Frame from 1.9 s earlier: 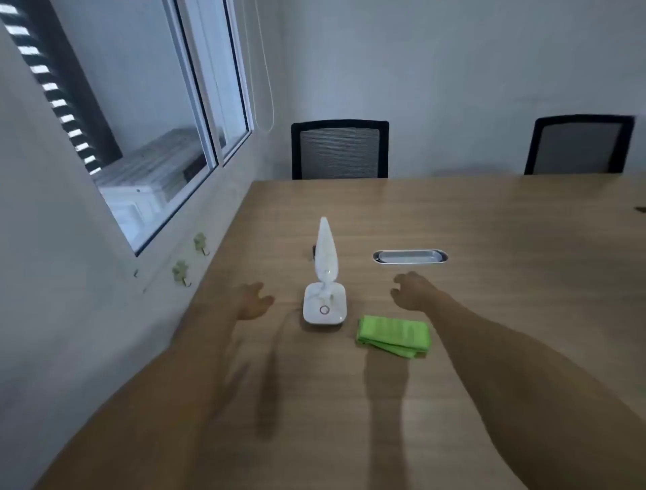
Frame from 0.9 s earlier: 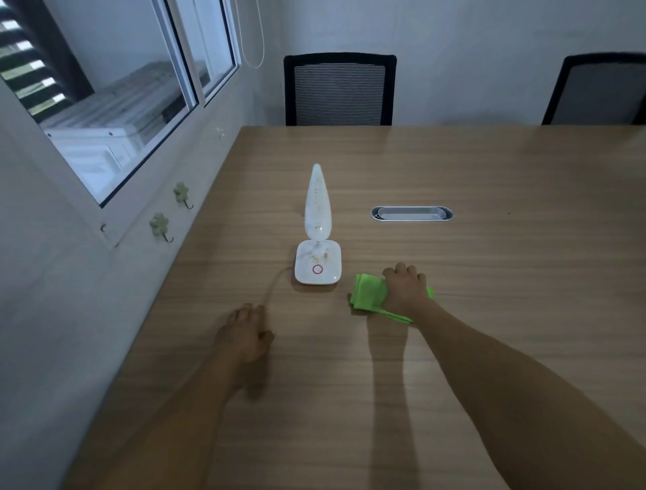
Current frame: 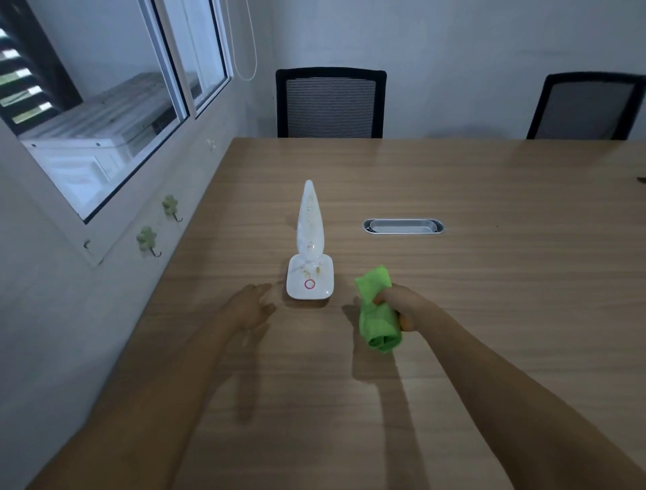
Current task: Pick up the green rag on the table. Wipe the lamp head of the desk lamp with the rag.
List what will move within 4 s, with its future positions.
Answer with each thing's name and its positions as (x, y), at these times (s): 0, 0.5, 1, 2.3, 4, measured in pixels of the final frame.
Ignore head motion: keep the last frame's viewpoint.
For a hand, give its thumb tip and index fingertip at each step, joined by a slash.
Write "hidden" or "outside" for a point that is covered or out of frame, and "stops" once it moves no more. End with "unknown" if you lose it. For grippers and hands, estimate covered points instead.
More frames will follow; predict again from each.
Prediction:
green rag: (378, 311) (363, 286) (368, 270) (330, 251) (350, 200)
left hand: (273, 306)/(266, 284) (296, 290)/(294, 271) (297, 294)/(293, 274) (287, 303)/(290, 286) (302, 291)/(300, 273)
right hand: (376, 302)/(370, 294) (375, 270)/(354, 276) (357, 263)/(357, 252) (341, 288)/(305, 229) (332, 216)/(316, 175)

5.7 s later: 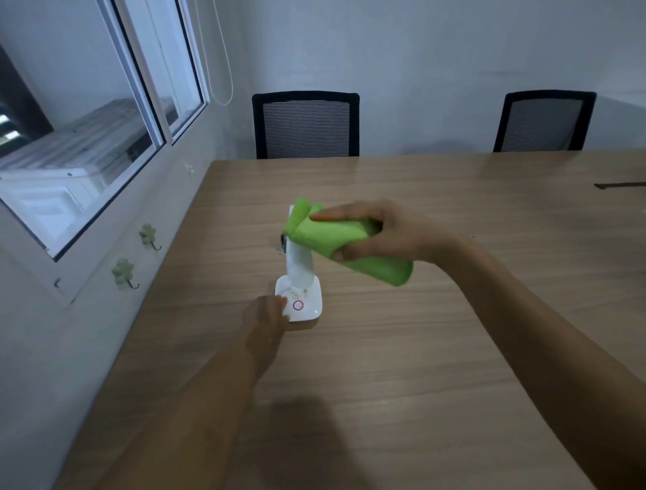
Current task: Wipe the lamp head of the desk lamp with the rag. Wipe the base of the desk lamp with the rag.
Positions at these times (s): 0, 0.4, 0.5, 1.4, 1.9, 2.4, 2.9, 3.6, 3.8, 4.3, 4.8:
green rag: (345, 242) (341, 275) (345, 272) (329, 222) (336, 220) (345, 255) (325, 304) (307, 313) (306, 326) (341, 308) (321, 303)
left hand: (288, 315)/(287, 303) (277, 304)/(273, 294) (285, 309)/(282, 293) (287, 310)/(281, 298) (288, 314)/(281, 299) (286, 315)/(283, 300) (223, 356)/(215, 336) (223, 363)/(214, 346) stops
right hand: (335, 254)/(309, 208) (332, 293)/(296, 259) (338, 288)/(299, 253) (311, 222)/(299, 192) (318, 214)/(313, 189) (330, 245)/(342, 223) (311, 292)/(327, 278) (302, 317)/(308, 291) (302, 331)/(299, 304) (326, 286)/(341, 279) (313, 292)/(331, 269)

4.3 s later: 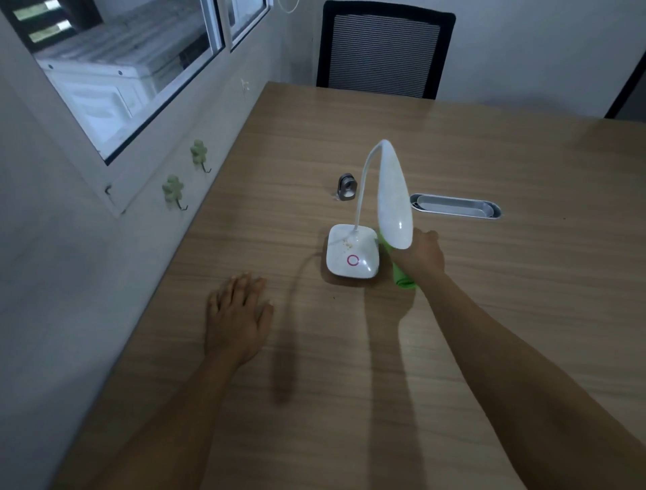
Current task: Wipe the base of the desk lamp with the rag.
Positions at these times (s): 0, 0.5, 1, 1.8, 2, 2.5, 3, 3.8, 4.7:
green rag: (400, 273) (380, 263) (378, 273) (350, 266) (328, 276) (336, 263) (336, 257) (335, 215) (327, 254)
right hand: (388, 246)/(404, 240) (374, 249)/(397, 227) (379, 265)/(389, 244) (347, 259)/(358, 248) (323, 270)/(330, 249) (332, 256)/(339, 237) (335, 249)/(343, 234) (347, 232)/(354, 197) (330, 289)/(336, 272)

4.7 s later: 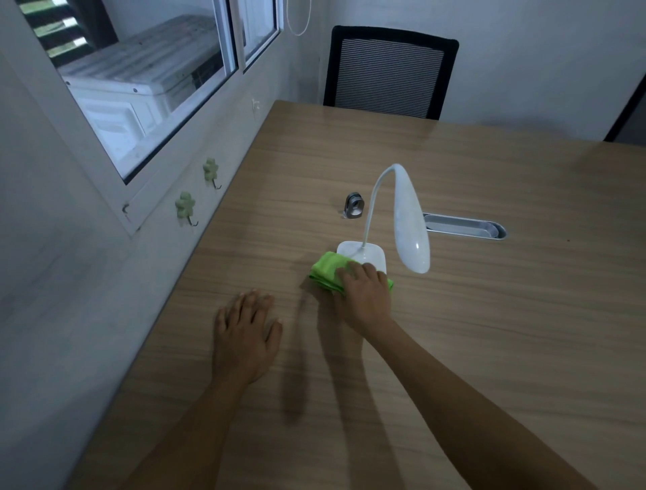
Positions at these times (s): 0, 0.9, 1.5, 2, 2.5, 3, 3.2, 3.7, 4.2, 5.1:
green rag: (336, 273) (332, 271) (339, 256) (319, 277) (382, 281) (403, 267) (398, 273) (376, 274) (373, 270) (391, 269)
right hand: (339, 309)/(345, 292) (340, 299)/(340, 272) (341, 274)/(349, 254) (324, 295)/(329, 270) (379, 299)/(394, 284) (406, 272)/(416, 268) (412, 265)/(403, 270) (349, 297)/(387, 277) (374, 298)/(377, 264) (384, 282)/(399, 262)

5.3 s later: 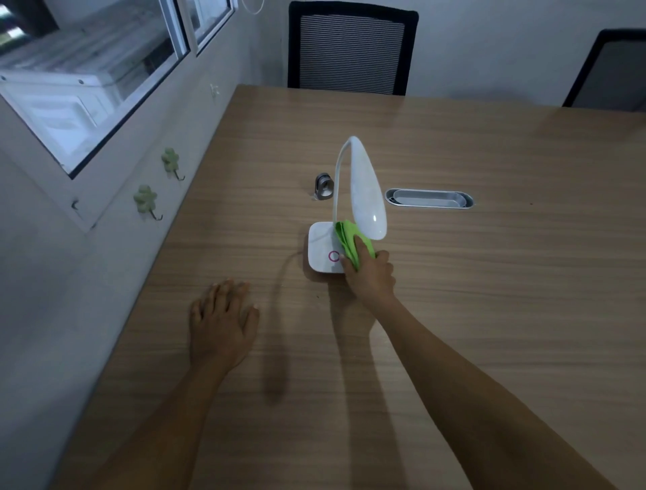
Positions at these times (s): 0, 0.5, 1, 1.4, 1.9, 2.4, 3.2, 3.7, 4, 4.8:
green rag: (352, 242) (362, 241) (342, 249) (341, 249) (345, 263) (345, 262) (328, 258) (327, 242) (325, 242) (319, 244)
right hand: (343, 257)/(359, 237) (364, 255)/(370, 241) (337, 266)/(347, 247) (329, 264)/(344, 249) (351, 257)/(361, 248) (357, 249)/(360, 241) (329, 304)/(344, 270) (343, 247)/(343, 238) unknown

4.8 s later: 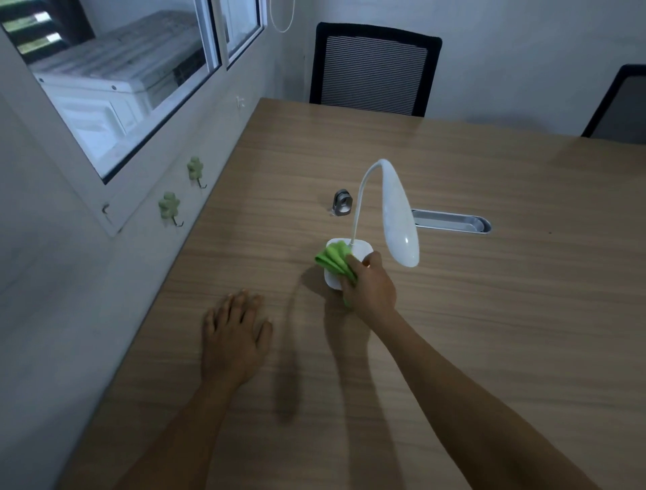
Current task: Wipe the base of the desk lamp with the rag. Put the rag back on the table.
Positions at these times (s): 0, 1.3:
green rag: (337, 261) (417, 301)
right hand: (343, 277)/(345, 254) (405, 323)/(399, 293)

